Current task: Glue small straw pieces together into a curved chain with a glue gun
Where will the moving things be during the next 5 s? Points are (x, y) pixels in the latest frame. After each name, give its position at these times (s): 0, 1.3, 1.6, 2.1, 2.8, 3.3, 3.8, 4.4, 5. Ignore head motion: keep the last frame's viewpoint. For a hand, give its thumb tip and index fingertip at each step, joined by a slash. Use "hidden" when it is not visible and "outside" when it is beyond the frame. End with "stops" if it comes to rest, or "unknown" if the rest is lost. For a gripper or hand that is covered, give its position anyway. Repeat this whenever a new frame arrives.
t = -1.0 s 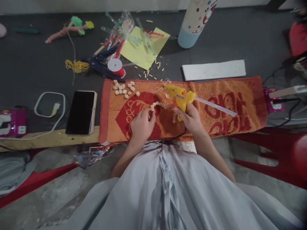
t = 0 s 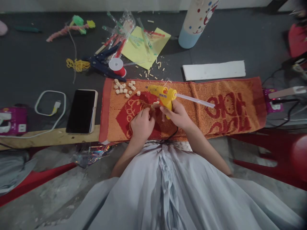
yellow hot glue gun: (164, 95) (173, 110) (178, 113) (195, 114) (203, 128) (207, 128) (201, 128) stops
small cream straw piece: hidden hidden (153, 108) (155, 113) (161, 120) (158, 115) (160, 121) stops
left hand: (150, 115)/(149, 110) (152, 112)/(151, 109) (153, 111)/(151, 109) (155, 115)/(154, 112) (160, 123)/(157, 117) (159, 117)/(155, 116) (160, 123)/(159, 118) stops
right hand: (159, 107)/(161, 108) (166, 122)/(166, 122) (171, 126)/(169, 122) (190, 127)/(184, 124) (201, 141)/(190, 141) (203, 142)/(191, 140) (197, 141)/(190, 143) (197, 140)/(192, 147) (200, 142)/(194, 147)

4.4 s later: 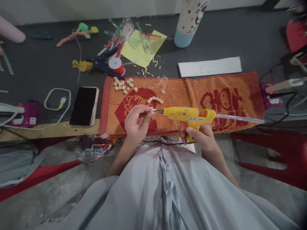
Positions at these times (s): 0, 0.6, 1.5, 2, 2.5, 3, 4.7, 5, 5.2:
yellow hot glue gun: (190, 117) (191, 117) (191, 117) (191, 117) (191, 116) (191, 117) (190, 90) (192, 83) (192, 83)
small cream straw piece: (152, 111) (153, 112) (153, 112) (153, 112) (152, 111) (152, 111) (149, 105) stops
left hand: (150, 115)/(151, 110) (150, 115)/(152, 110) (150, 115)/(151, 110) (150, 115)/(151, 111) (149, 114)/(151, 110) (149, 113)/(151, 110) (149, 108)/(148, 106) stops
right hand: (186, 128)/(183, 137) (187, 129)/(185, 137) (187, 129)/(184, 136) (188, 129)/(185, 137) (187, 128)/(184, 138) (187, 129)/(185, 138) (183, 97)/(182, 89) (156, 92)/(153, 96) (152, 93)/(150, 96)

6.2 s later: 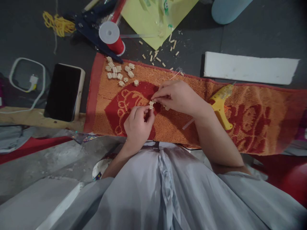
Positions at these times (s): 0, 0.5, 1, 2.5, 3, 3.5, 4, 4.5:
curved chain of straw pieces: (157, 101) (157, 101) (159, 102) (166, 107) (165, 112) (165, 115) (164, 115) (165, 113)
small cream straw piece: (151, 107) (151, 106) (152, 107) (156, 110) (153, 111) stops
left hand: (150, 111)/(149, 109) (150, 111)/(150, 109) (150, 112)/(151, 107) (159, 124)/(155, 108) (151, 119)/(150, 110) (150, 122)/(151, 118) (149, 123)/(154, 120) (152, 122)/(153, 115)
right hand: (156, 98)/(152, 102) (154, 98)/(151, 101) (154, 103)/(154, 102) (169, 119)/(163, 105) (163, 116)/(155, 108) (163, 123)/(153, 117) (162, 122)/(151, 117) (164, 123)/(154, 112)

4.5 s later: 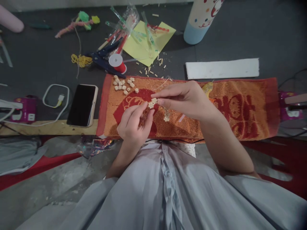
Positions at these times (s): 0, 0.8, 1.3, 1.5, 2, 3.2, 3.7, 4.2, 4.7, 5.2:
left hand: (150, 110)/(149, 103) (149, 111)/(149, 105) (151, 110)/(146, 103) (156, 109)/(154, 109) (154, 104)/(152, 107) (116, 97)/(118, 86) (151, 109)/(149, 102) stops
right hand: (156, 103)/(149, 100) (155, 104)/(149, 103) (156, 102)/(151, 98) (155, 102)/(150, 100) (154, 103)/(148, 100) (161, 94)/(159, 94) (167, 111)/(169, 111) stops

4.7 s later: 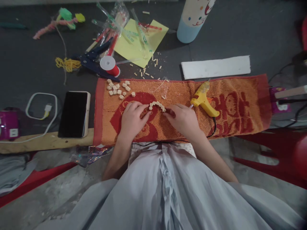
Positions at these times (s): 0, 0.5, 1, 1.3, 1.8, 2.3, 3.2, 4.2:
left hand: (149, 111)/(148, 105) (148, 111)/(148, 106) (148, 111)/(148, 106) (148, 111)/(148, 107) (139, 113)/(147, 105) (141, 111)/(147, 106) (147, 112)/(147, 104) (147, 111)/(150, 105)
right hand: (166, 113)/(166, 112) (166, 113)/(166, 112) (166, 113)/(166, 111) (167, 113)/(166, 111) (175, 113)/(169, 112) (168, 122)/(166, 117) (168, 118)/(168, 113) (166, 111)/(164, 108)

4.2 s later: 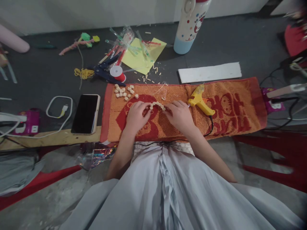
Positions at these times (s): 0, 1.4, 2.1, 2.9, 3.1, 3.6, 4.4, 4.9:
curved chain of straw pieces: (157, 103) (154, 104) (154, 103) (155, 104) (154, 104) (152, 107) stops
small cream straw piece: (151, 108) (149, 109) (149, 108) (150, 109) (153, 112) (157, 117) (159, 118) (160, 118)
left hand: (149, 110)/(151, 105) (147, 112)/(147, 106) (147, 112)/(147, 106) (149, 112)/(148, 108) (150, 111)/(149, 110) (157, 116)/(151, 116) (158, 116)/(151, 119) (160, 116)/(153, 117)
right hand: (165, 111)/(164, 108) (164, 109)/(162, 107) (163, 108)/(162, 108) (162, 108)/(161, 105) (165, 105)/(162, 103) (164, 102)/(156, 98) (161, 116)/(156, 116) (162, 117)/(156, 116)

